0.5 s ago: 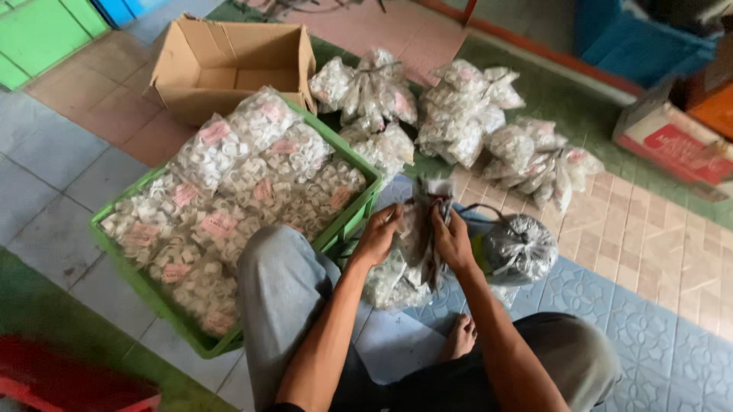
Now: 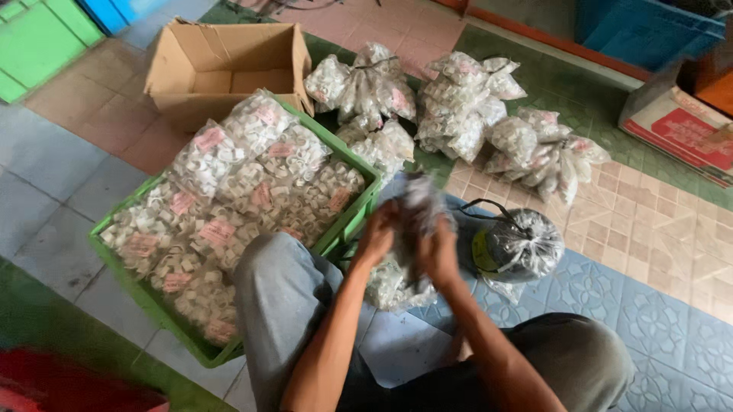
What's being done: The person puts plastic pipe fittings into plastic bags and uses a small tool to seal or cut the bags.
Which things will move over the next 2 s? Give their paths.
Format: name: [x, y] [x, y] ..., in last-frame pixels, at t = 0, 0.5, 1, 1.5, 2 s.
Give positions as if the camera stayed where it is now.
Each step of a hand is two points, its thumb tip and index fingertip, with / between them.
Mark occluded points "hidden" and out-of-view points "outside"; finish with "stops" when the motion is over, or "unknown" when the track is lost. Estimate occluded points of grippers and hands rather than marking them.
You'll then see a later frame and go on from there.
bunch of clear plastic bags of fittings: [417, 217] [406, 220] [405, 211] [426, 224] [399, 219]
left hand: [398, 217]/[403, 216] [392, 216]/[397, 197] [385, 199]/[397, 200] [367, 193]/[376, 199] [385, 220]/[379, 207]
right hand: [418, 231]/[428, 212] [402, 228]/[400, 225] [400, 215]/[398, 207] [423, 224]/[422, 213] [379, 242]/[376, 216]

